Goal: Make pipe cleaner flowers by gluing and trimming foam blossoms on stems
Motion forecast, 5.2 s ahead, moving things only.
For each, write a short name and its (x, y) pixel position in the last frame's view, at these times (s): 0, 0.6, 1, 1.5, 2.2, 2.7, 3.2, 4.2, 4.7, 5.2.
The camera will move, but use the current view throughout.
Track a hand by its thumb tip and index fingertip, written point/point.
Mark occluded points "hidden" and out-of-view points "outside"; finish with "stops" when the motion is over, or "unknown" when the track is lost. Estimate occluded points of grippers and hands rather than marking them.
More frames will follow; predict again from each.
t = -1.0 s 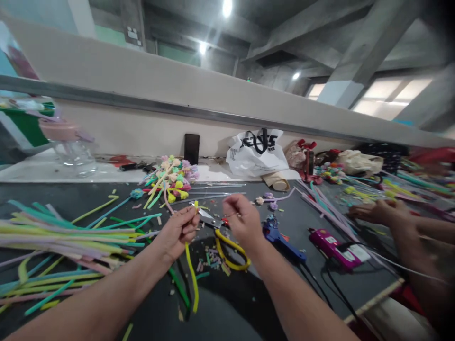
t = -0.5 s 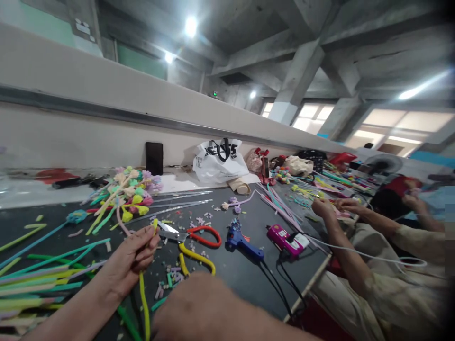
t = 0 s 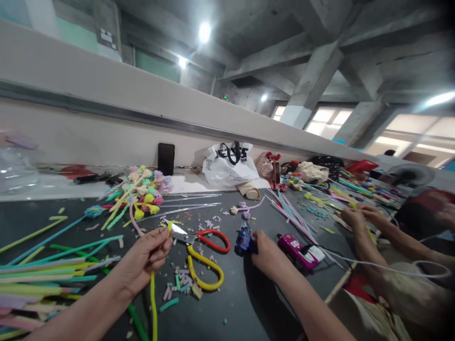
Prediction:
yellow pipe cleaner: (153, 282) (152, 276) (153, 268) (153, 268) (153, 270) (153, 271) (152, 272) (151, 276) (147, 287) (145, 294)
blue hot glue gun: (246, 242) (217, 222) (210, 231) (206, 237) (205, 239) (205, 236) (206, 235) (202, 238) (240, 233) (242, 243)
left hand: (171, 231)/(167, 240) (172, 227)/(168, 235) (172, 225)/(168, 231) (173, 225)/(169, 233) (172, 225)/(169, 233) (173, 225)/(170, 234) (173, 226)/(170, 235) (172, 225)/(169, 233) (173, 230)/(170, 238) (173, 235)/(169, 241)
right hand: (258, 256)/(251, 238) (225, 214)/(211, 215) (200, 243)/(195, 247) (194, 249)/(194, 257) (191, 249)/(195, 268) (192, 245)/(194, 262) (193, 243)/(197, 258) (190, 247)/(194, 261) (237, 247)/(240, 239) (246, 254)/(247, 243)

